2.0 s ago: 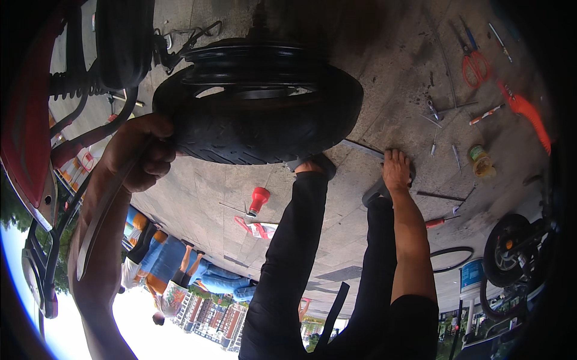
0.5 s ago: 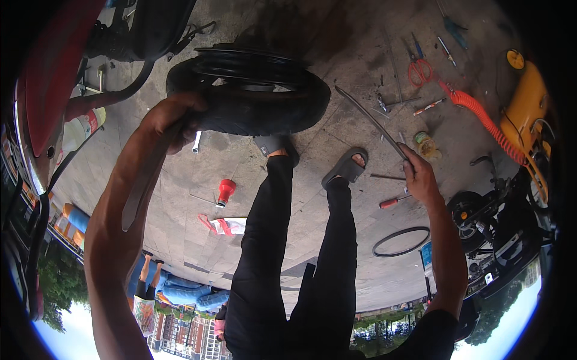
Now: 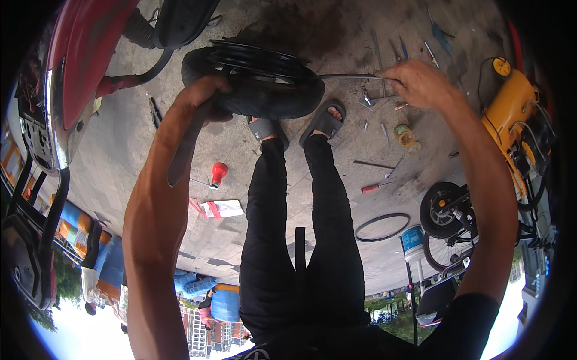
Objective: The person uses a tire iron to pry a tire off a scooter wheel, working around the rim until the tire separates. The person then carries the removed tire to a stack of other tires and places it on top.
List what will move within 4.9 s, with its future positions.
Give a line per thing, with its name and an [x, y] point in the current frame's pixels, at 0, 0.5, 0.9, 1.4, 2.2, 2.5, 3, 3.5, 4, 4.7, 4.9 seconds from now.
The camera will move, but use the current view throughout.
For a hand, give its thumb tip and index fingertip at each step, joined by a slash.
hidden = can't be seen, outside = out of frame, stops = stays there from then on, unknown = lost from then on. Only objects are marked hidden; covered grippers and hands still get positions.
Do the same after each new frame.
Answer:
black treaded scooter tire: [253, 85] [255, 87] [257, 75] [257, 68] [258, 70] [256, 72] [256, 72] [258, 78] [256, 76] [248, 86] [249, 89]
black scooter wheel rim: [260, 59] [260, 59] [260, 59] [260, 59] [260, 59] [260, 59] [260, 59] [260, 59] [260, 59] [246, 64] [246, 69]
wide flat tire iron: [190, 133] [190, 144] [200, 125] [197, 118] [190, 119] [185, 124] [192, 124] [195, 144] [222, 148] [263, 139] [264, 147]
slim curved tire iron: [356, 76] [343, 70] [338, 104] [319, 100] [361, 59] [351, 73] [328, 95] [370, 75] [362, 45] stops
left hand: [229, 86]/[229, 88] [228, 89]/[228, 90] [237, 70]/[237, 72] [238, 59]/[234, 62] [227, 63]/[228, 65] [222, 65]/[223, 67] [225, 68]/[225, 73] [221, 83]/[224, 85] [231, 86]/[233, 89] [252, 92]/[248, 98] [254, 102]/[238, 107]
right hand: [394, 81]/[383, 71] [379, 66]/[375, 62] [358, 133]/[359, 125] [326, 135]/[329, 127] [384, 62]/[383, 58] [377, 84]/[377, 79] [337, 124]/[341, 121] [378, 103]/[381, 105] [335, 52]/[345, 39] [274, 72]/[256, 46] [276, 79]/[259, 52]

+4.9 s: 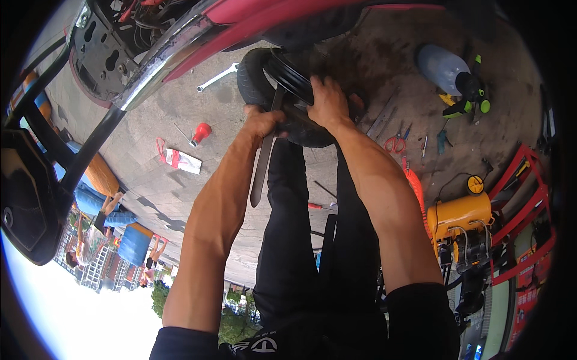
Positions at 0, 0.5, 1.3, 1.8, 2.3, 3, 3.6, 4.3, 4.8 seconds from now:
black treaded scooter tire: [287, 101] [281, 103] [276, 97] [274, 102] [271, 114] [298, 96] [315, 84] stops
black scooter wheel rim: [292, 79] [294, 82] [295, 78] [298, 89] [290, 95] [319, 71] [336, 62] stops
wide flat tire iron: [267, 147] [267, 151] [235, 130] [218, 120] stops
left hand: [286, 116]/[267, 105] [283, 120]/[247, 110] [277, 104]/[253, 109] [287, 96]/[253, 105] [278, 101]/[246, 110] [328, 102]/[317, 81] [326, 109]/[340, 93] [335, 102]/[345, 90] [336, 105]/[348, 92]
right hand: [311, 106]/[313, 78] [308, 115]/[315, 86] [318, 107]/[324, 79] [314, 113]/[322, 84] [304, 122]/[314, 93] [335, 96]/[341, 66] [349, 80]/[345, 50] [348, 84]/[348, 53] [350, 49]/[360, 53]

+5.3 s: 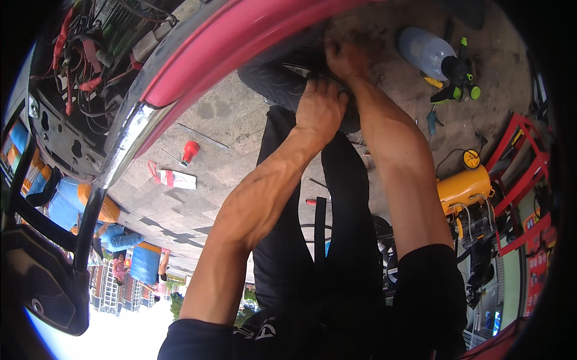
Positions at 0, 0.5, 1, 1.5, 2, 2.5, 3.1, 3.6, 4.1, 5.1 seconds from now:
black treaded scooter tire: [296, 93] [304, 90] [306, 91] [318, 80] [331, 83] [336, 85] [327, 84] [303, 107] [291, 113] [291, 114]
black scooter wheel rim: [308, 61] [316, 59] [318, 61] [329, 55] hidden hidden [324, 50] [306, 83] [308, 100] [336, 74]
left hand: [336, 105]/[337, 99] [346, 107]/[347, 101] [351, 116]/[348, 104] [362, 122]/[351, 88] [337, 93]/[344, 54] [340, 97]/[342, 66] [341, 107]/[343, 75] [309, 91]/[277, 83] [276, 85]/[240, 82] [284, 105]/[244, 98]
right hand: [326, 39]/[332, 48] [334, 35]/[338, 44] [334, 41]/[337, 47] [352, 52]/[350, 53] [341, 47]/[341, 39] [327, 38]/[341, 41] [327, 45]/[345, 49] [307, 79]/[319, 77] [323, 106]/[332, 106] [351, 65]/[357, 61]

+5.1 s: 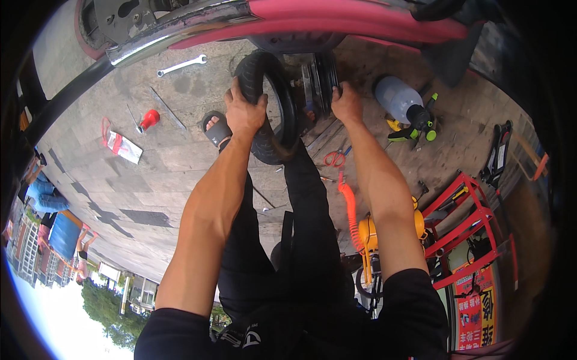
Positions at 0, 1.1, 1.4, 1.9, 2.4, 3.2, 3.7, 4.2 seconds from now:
black treaded scooter tire: [268, 108] [125, 205] [120, 235] [32, 192] hidden hidden hidden hidden
left hand: [265, 97]/[233, 79] [119, 213]/[107, 217] [117, 236]/[99, 237] [36, 199]/[20, 174] unknown
right hand: [333, 86]/[338, 86] [352, 250]/[356, 245] [369, 212]/[374, 197] unknown

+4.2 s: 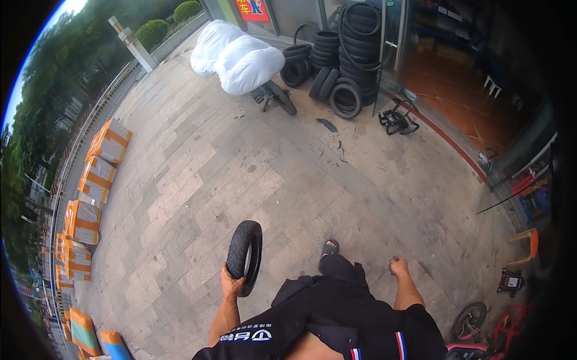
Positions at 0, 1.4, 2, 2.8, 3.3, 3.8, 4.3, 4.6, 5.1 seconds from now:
black treaded scooter tire: [244, 257] [278, 51] [293, 42] [268, 50] [272, 73] stops
worn smooth gray tire: [297, 51] [297, 51] [297, 51] [297, 51] [295, 52] [290, 44] [277, 35] [277, 36] [284, 36]
left hand: [243, 276]/[223, 261] [272, 56]/[258, 53] [284, 40]/[275, 43] [270, 51]/[261, 51] [273, 74]/[263, 74] stops
right hand: [389, 256]/[389, 258] [368, 106]/[368, 108] [375, 130]/[374, 130] [309, 57]/[312, 61] [309, 59]/[315, 63] [304, 50]/[310, 53] [288, 47]/[292, 41] [289, 47]/[293, 41] [294, 43]/[302, 43]

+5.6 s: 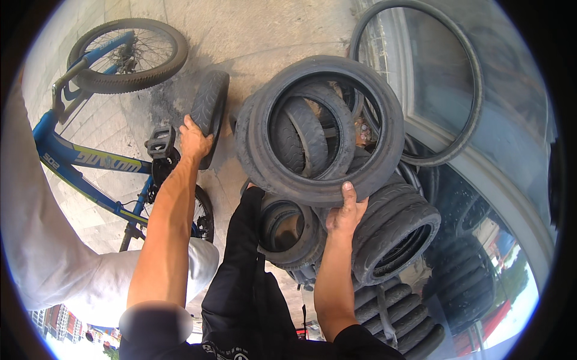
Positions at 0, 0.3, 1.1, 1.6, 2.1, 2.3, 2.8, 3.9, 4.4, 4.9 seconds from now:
black treaded scooter tire: [209, 118] [208, 116] [207, 118] [206, 117] [206, 118] [206, 118] [216, 117] [437, 291] [406, 282] [406, 282]
worn smooth gray tire: [325, 130] [318, 138] [315, 138] [353, 134] [348, 134] [342, 131] [383, 202] [348, 358] outside outside
left hand: [210, 136]/[186, 115] [209, 135]/[185, 114] [209, 133]/[184, 112] [208, 137]/[183, 114] [208, 137]/[184, 116] [210, 137]/[185, 116] [222, 132]/[199, 112] [393, 288]/[406, 264] [350, 279]/[345, 249] outside/[352, 359]
right hand: [347, 184]/[360, 171] [351, 191]/[354, 178] [342, 198]/[346, 183] [337, 203]/[368, 190] [324, 210]/[365, 198] [326, 209]/[367, 195] [361, 261]/[391, 244] [310, 352]/[332, 346] [305, 358]/[324, 352] outside

